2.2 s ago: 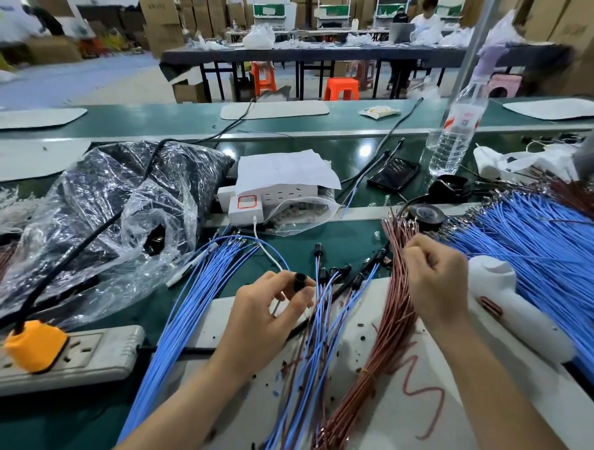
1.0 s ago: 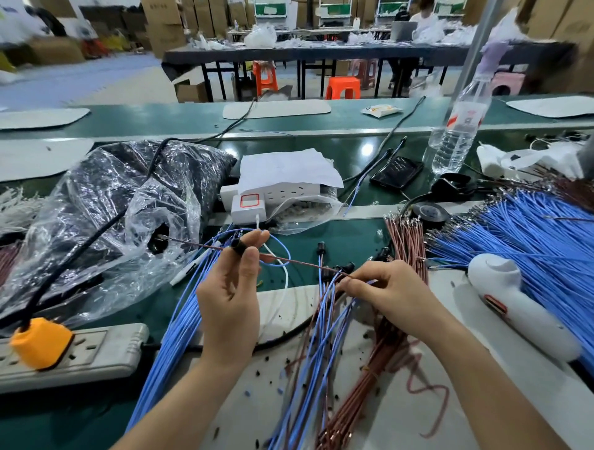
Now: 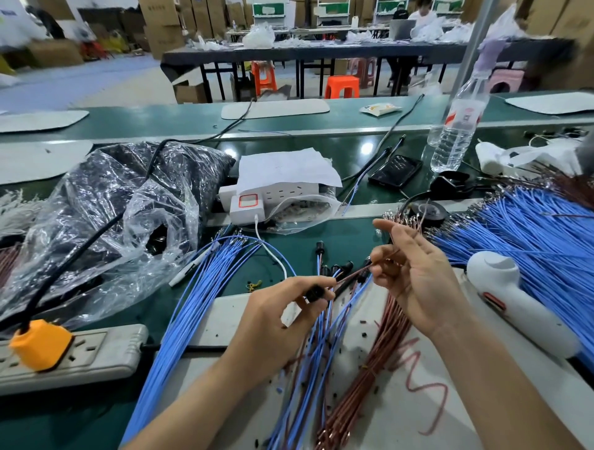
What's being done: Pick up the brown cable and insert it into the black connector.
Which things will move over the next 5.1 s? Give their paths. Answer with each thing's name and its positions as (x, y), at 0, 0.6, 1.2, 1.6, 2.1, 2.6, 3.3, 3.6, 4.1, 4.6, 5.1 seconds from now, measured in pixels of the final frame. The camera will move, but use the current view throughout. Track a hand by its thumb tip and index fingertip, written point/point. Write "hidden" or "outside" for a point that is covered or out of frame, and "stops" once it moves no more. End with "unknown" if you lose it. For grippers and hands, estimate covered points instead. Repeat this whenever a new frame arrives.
small black connector: (315, 293) (313, 289) (312, 287) (315, 291) (315, 290) (310, 284) (293, 273) (291, 271) (244, 236) (241, 240) (289, 273)
single brown cable: (394, 252) (413, 222) (426, 215) (437, 261) (436, 271) (432, 271) (341, 227) (323, 219) (293, 321) (288, 334) hidden
single blue cable: (251, 238) (255, 231) (253, 228) (249, 226) (245, 230) (242, 229) (241, 236) (240, 239) (285, 263) (285, 260) (261, 224)
left hand: (322, 297)/(334, 277) (316, 294)/(327, 275) (315, 293)/(326, 271) (319, 297)/(333, 271) (321, 299)/(329, 274) (319, 293)/(319, 273) (315, 289)/(303, 275) (313, 285)/(302, 275) (250, 245)/(258, 239) (238, 243)/(245, 237) (305, 276)/(304, 259)
right hand: (388, 227)/(372, 223) (400, 223)/(377, 224) (385, 232)/(362, 227) (364, 245)/(338, 238) (350, 248)/(319, 252) (335, 263)/(306, 264) (297, 297)/(292, 267) (303, 312)/(309, 282) (307, 373)/(299, 375) (289, 371)/(298, 400) (310, 283)/(321, 241)

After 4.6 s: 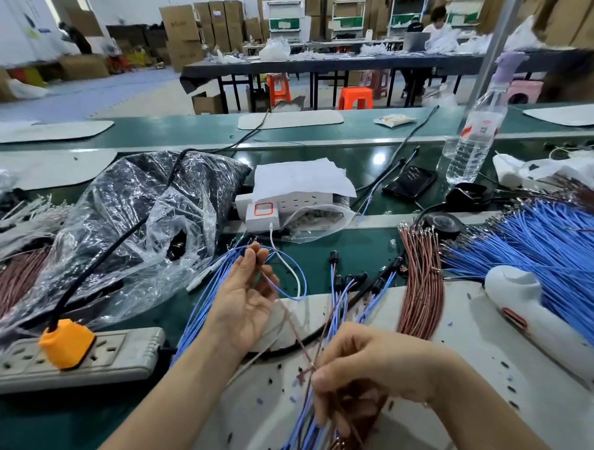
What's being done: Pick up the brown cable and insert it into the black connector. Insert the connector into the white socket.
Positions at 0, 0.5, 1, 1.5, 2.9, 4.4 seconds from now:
small black connector: (257, 249) (305, 282) (325, 292) (333, 299) (306, 275) (331, 295)
single brown cable: (302, 343) hidden hidden hidden hidden (348, 396)
single blue cable: (299, 269) (278, 233) (271, 238) (271, 239) (255, 232) (266, 234)
left hand: (254, 251)/(260, 245) (320, 286)/(320, 269) (331, 292)/(335, 273) (338, 301)/(341, 282) (319, 280)/(314, 269) (331, 302)/(338, 283)
right hand: (303, 381)/(312, 412) (324, 293)/(336, 252) (320, 300)/(322, 294) (324, 306)/(323, 298) (344, 256)/(329, 242) (347, 299)/(343, 289)

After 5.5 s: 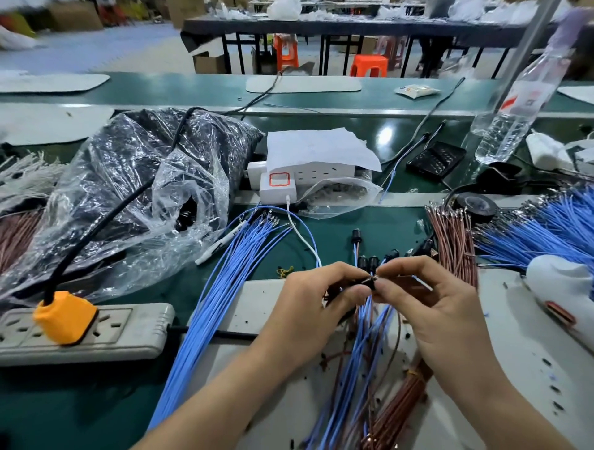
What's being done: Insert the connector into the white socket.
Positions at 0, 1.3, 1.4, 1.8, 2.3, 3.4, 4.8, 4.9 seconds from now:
single brown cable: (395, 348) (396, 350) (396, 351) (392, 354) (396, 349) (405, 365) (401, 356) (401, 357)
single blue cable: (280, 210) (289, 211) (290, 212) (286, 208) (287, 206) (293, 206) (287, 208) (285, 207)
left hand: (367, 286)/(371, 277) (376, 288)/(373, 280) (375, 286)/(372, 279) (378, 300)/(375, 281) (371, 292)/(374, 281) (366, 288)/(366, 270) (372, 294)/(367, 283) (373, 296)/(370, 283)
right hand: (373, 283)/(378, 273) (381, 292)/(380, 287) (383, 292)/(380, 287) (383, 292)/(379, 292) (394, 281)/(395, 280) (378, 283)/(376, 280) (380, 294)/(371, 288) (386, 288)/(378, 282)

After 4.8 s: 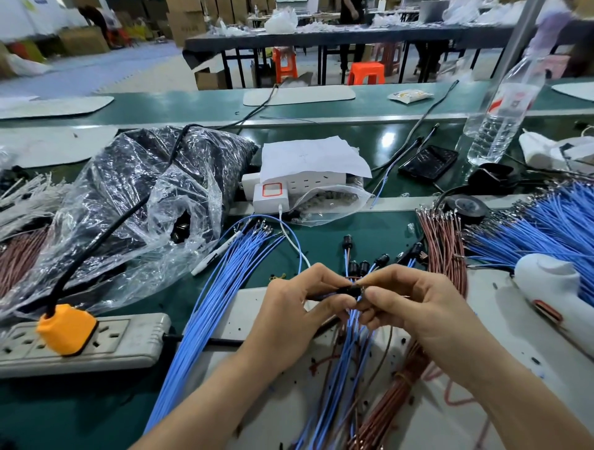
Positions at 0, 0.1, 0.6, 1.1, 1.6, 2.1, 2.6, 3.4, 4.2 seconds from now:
small black connector: (352, 291) (352, 294) (355, 304) (349, 285) (349, 288) (351, 293) (352, 294) (353, 302) (359, 300)
single brown cable: (383, 357) (383, 358) (385, 359) (393, 345) (387, 355) (385, 357) (386, 357) (393, 361) hidden
single blue cable: (272, 218) (271, 217) (273, 220) (284, 215) (283, 217) (278, 219) stops
left hand: (354, 298)/(351, 288) (356, 300)/(353, 287) (358, 306)/(359, 294) (344, 285)/(358, 276) (347, 291)/(357, 277) (348, 298)/(355, 283) (351, 299)/(353, 284) (351, 305)/(355, 291) (364, 297)/(372, 288)
right hand: (362, 297)/(355, 292) (367, 292)/(361, 286) (362, 300)/(364, 301) (403, 273)/(408, 269) (365, 287)/(367, 285) (362, 294)/(369, 294) (367, 293)/(370, 292) (368, 303)/(369, 302) (368, 311)/(340, 288)

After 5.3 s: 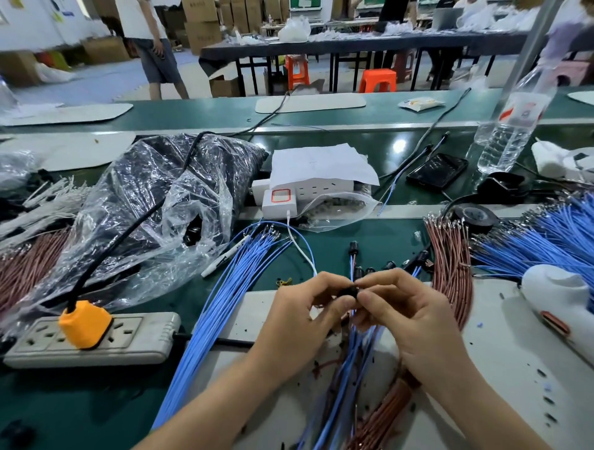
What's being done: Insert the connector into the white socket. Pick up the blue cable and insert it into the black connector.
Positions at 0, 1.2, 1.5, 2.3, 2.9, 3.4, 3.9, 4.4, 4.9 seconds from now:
small black connector: (349, 292) (414, 269) (538, 231) hidden hidden hidden hidden hidden hidden
single blue cable: (281, 225) (378, 274) (425, 227) (328, 373) (328, 373) (328, 373) (328, 373) (328, 373) hidden
left hand: (354, 297)/(359, 288) (346, 284)/(359, 272) (359, 235)/(370, 222) (179, 227)/(183, 234) (199, 239)/(206, 239) (204, 220)/(188, 206) (186, 233)/(191, 218) (177, 225)/(186, 219) (279, 251)/(265, 242)
right hand: (359, 300)/(353, 291) (413, 264)/(419, 264) (536, 227)/(560, 227) (382, 289)/(382, 266) (384, 289)/(383, 266) stops

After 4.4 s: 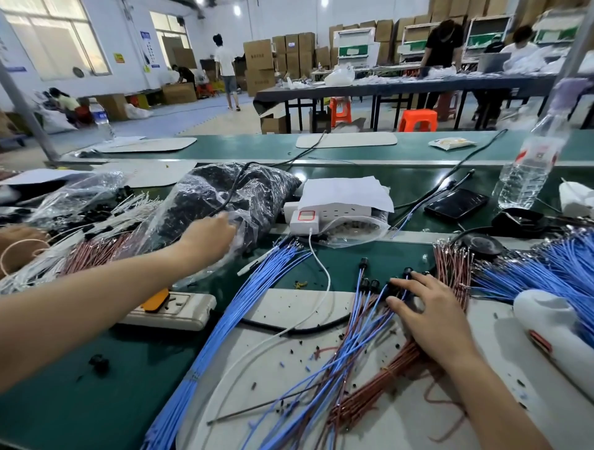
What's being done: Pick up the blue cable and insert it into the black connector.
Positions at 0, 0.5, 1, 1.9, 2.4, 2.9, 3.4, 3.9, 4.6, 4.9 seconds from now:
small black connector: hidden hidden hidden hidden hidden hidden (343, 299) (332, 292) (347, 286) (347, 288)
single blue cable: hidden hidden hidden (317, 287) (388, 266) (444, 268) (474, 269) (451, 263) (466, 269) (461, 278)
tied bundle of blue cables: (228, 322) (228, 322) (224, 323) (286, 350) (291, 372) (219, 348) (241, 311) stops
left hand: (222, 231)/(229, 228) (299, 260)/(289, 252) (294, 261)/(287, 260) (355, 196)/(349, 200) (325, 359)/(299, 332) (246, 355)/(241, 338) (367, 295)/(364, 310) (331, 312)/(341, 291) (353, 294)/(356, 281) (355, 296)/(357, 282)
right hand: (386, 296)/(389, 277) (388, 297)/(389, 278) (387, 295)/(390, 274) (355, 291)/(343, 274) (352, 290)/(345, 299) (483, 263)/(467, 261) (470, 260)/(449, 259) (413, 268)/(392, 272) (454, 259)/(414, 257) (443, 265)/(410, 252)

